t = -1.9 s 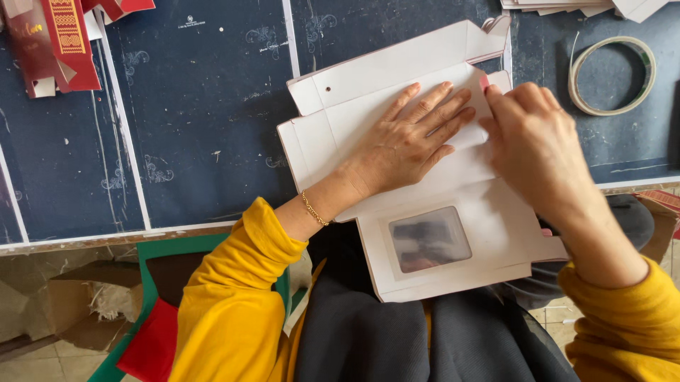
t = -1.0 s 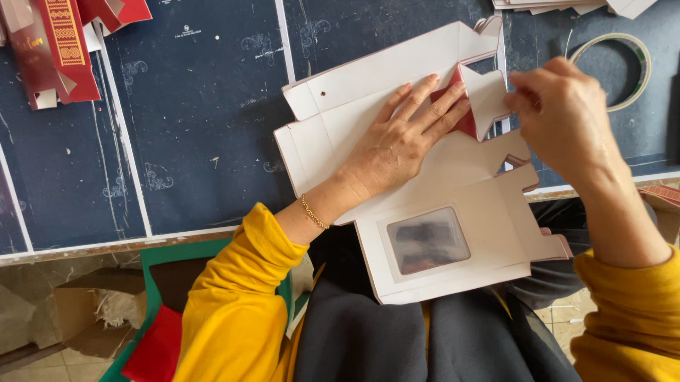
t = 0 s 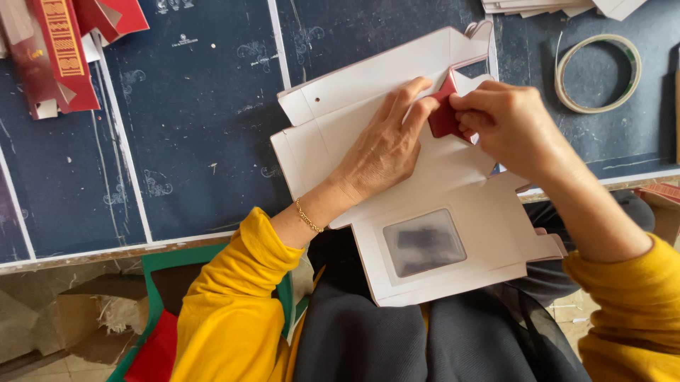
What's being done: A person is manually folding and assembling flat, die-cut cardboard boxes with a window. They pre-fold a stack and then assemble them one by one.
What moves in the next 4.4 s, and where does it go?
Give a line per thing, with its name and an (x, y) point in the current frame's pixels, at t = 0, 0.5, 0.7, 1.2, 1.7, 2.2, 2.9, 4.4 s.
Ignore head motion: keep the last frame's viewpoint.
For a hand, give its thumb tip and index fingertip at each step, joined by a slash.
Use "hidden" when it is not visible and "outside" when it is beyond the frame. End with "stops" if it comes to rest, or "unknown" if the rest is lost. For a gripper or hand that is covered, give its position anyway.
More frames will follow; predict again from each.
stack of white and red window box blanks: (409, 173) (408, 173) (401, 179) (397, 180) stops
left hand: (406, 125)/(436, 107) (437, 108)/(454, 108) (435, 105)/(442, 113) (428, 116)/(464, 124) (446, 139)/(458, 148) (443, 135)/(486, 98) (423, 119)/(442, 123) (439, 97)/(447, 82)
right hand: (465, 117)/(453, 110) (474, 107)/(501, 91) (475, 107)/(504, 93) (509, 104)/(484, 94) (498, 98)/(486, 101) (508, 105)/(489, 93) (495, 106)/(473, 99) (490, 140)/(469, 127)

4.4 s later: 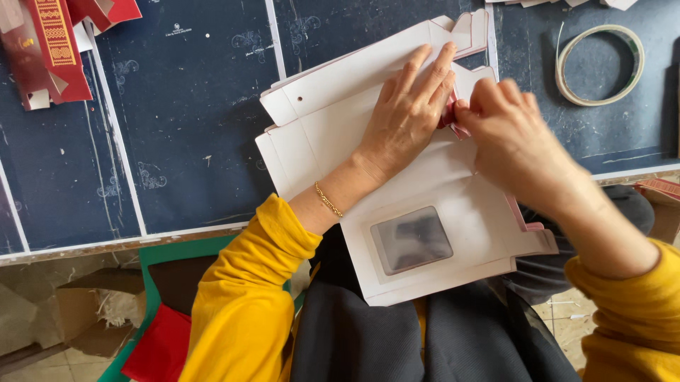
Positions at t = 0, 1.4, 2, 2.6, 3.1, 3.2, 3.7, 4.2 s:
stack of white and red window box blanks: (393, 170) (389, 174) (401, 163) (390, 172) (388, 172) (390, 172) (384, 176) (381, 176)
left hand: (440, 87)/(448, 71) (456, 122)/(454, 132) (452, 90)/(471, 86) (439, 101)/(449, 106) (438, 96)/(446, 107) (436, 98)/(445, 109) (437, 107)/(443, 116) (433, 130)/(468, 142)
right hand: (492, 131)/(470, 118) (473, 113)/(461, 98) (505, 97)/(498, 80) (489, 102)/(503, 96) (489, 107)/(497, 80) (478, 111)/(495, 81) (472, 120)/(481, 96) (510, 105)/(478, 109)

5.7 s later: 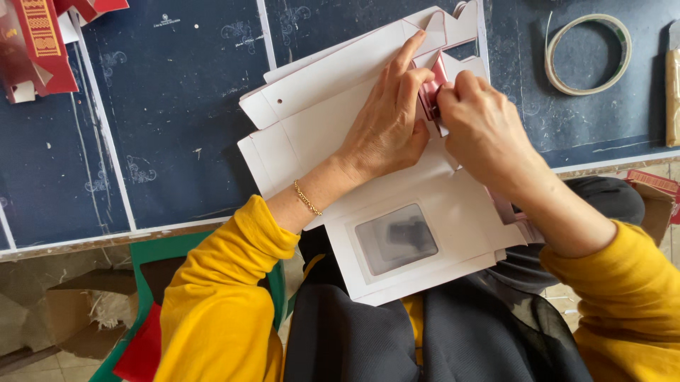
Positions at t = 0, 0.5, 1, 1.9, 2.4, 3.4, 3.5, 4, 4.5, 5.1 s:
stack of white and red window box blanks: (375, 167) (395, 158) (379, 167) (372, 164) (369, 161) (373, 169) (381, 156) (367, 151) (250, 114) (124, 74)
left hand: (414, 116)/(429, 85) (460, 82)/(483, 77) (415, 102)/(439, 103) (421, 95)/(434, 104) (434, 119)/(463, 120) (412, 93)/(467, 59) (436, 82)/(480, 60) (417, 87)/(427, 82) unknown
right hand: (462, 117)/(455, 105) (505, 82)/(492, 86) (458, 110)/(487, 73) (465, 100)/(489, 63) (487, 91)/(470, 86) (481, 97)/(455, 92) (486, 98)/(461, 97) (496, 94)/(468, 94) (449, 117)/(493, 90) (476, 96)/(465, 86)

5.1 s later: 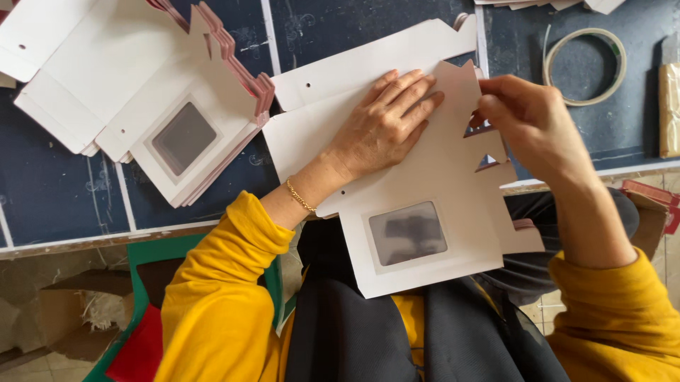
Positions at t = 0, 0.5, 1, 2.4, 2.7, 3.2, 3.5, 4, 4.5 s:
small bunch of white and red window box blanks: (398, 164) (397, 167) (398, 167) (397, 160) (399, 162) (343, 156) (354, 161) (366, 163) (401, 165)
left hand: (426, 116)/(440, 95) (398, 100)/(430, 88) (436, 90)/(445, 99) (425, 87)/(458, 72) (432, 88)/(469, 73) (377, 59)/(381, 55) (376, 75)/(384, 57) (377, 71)/(390, 62) (419, 83)/(435, 78)
right hand: (477, 107)/(466, 97) (462, 119)/(437, 110) (494, 96)/(492, 97) (472, 88)/(483, 122) (472, 92)/(460, 119) (456, 120)/(494, 101) (450, 117)/(460, 87) (438, 140)/(441, 103) (475, 99)/(501, 117)

